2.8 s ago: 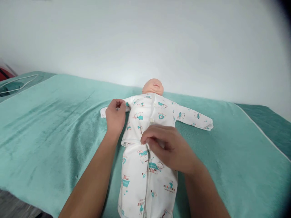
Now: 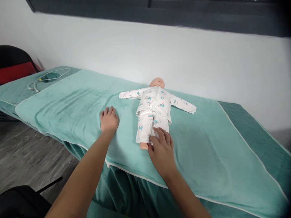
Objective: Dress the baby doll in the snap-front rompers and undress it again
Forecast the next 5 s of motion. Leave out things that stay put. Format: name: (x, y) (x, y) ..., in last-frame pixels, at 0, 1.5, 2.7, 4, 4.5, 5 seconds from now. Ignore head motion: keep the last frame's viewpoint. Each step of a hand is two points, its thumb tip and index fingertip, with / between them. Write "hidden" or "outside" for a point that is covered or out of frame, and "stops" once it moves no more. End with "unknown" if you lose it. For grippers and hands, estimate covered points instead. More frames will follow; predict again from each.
white baby pants with teal prints: (152, 127) (154, 132) (153, 129) (155, 133) stops
left hand: (115, 114)/(116, 108) (115, 114)/(116, 109) (116, 113)/(116, 109) (69, 181)/(81, 170) unknown
right hand: (151, 142)/(149, 142) (168, 149)/(171, 153) (157, 147)/(153, 145) unknown

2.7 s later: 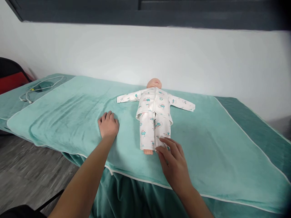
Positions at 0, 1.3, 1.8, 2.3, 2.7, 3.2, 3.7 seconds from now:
cream romper with green prints: hidden outside outside outside hidden (222, 134) (197, 152)
left hand: (115, 119)/(115, 113) (70, 196)/(82, 183) unknown

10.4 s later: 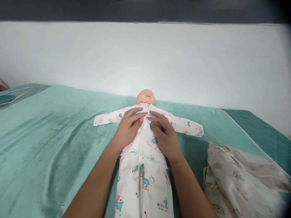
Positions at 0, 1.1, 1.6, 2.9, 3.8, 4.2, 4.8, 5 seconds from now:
left hand: (142, 118)/(149, 113) (142, 120)/(148, 118) (139, 120)/(149, 120) (144, 132)/(144, 132) (149, 131)/(149, 136) (140, 122)/(139, 120) (114, 111)/(112, 114) (121, 109)/(119, 108)
right hand: (153, 123)/(147, 119) (152, 123)/(149, 117) (151, 118)/(150, 118) (148, 123)/(146, 125) (154, 119)/(154, 126) (148, 120)/(154, 114) (176, 114)/(180, 112) (162, 116)/(163, 110)

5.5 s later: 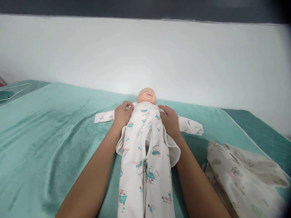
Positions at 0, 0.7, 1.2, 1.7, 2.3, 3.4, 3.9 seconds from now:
baby doll: (146, 137) (146, 137) (146, 137) (146, 137) (145, 133) (157, 137) (157, 138)
white baby top with teal prints: (147, 129) (148, 127) (149, 127) (148, 127) (170, 119) (128, 132) (127, 134)
left hand: (132, 106)/(134, 106) (120, 107)/(123, 106) (125, 112)/(129, 107) (123, 113)/(126, 106) (122, 113)/(124, 107) (112, 112)/(118, 106) (115, 112)/(117, 100)
right hand: (163, 113)/(157, 107) (174, 110)/(167, 110) (162, 116)/(151, 102) (164, 118)/(156, 108) (141, 109)/(133, 100) (137, 107)/(137, 106) (136, 107)/(134, 106)

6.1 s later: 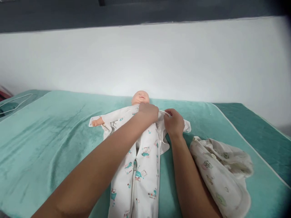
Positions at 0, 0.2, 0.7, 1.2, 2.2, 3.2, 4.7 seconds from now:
baby doll: (138, 139) (135, 139) (133, 137) (121, 136) (125, 137) stops
white baby top with teal prints: (160, 129) (159, 130) (158, 130) (152, 130) (152, 134) stops
white baby pants with teal prints: (136, 167) (136, 167) (136, 167) (136, 167) (119, 160) (119, 179) (121, 184)
left hand: (153, 120)/(154, 116) (152, 119)/(152, 115) (152, 115)/(154, 111) (136, 106)/(140, 102) (125, 117)/(120, 111) (110, 135)/(108, 140) (114, 149)/(107, 150)
right hand: (167, 115)/(165, 111) (166, 115)/(164, 112) (167, 115)/(163, 112) (168, 112)/(168, 109) (130, 120)/(133, 111) (137, 129)/(144, 133) (130, 157)/(143, 155)

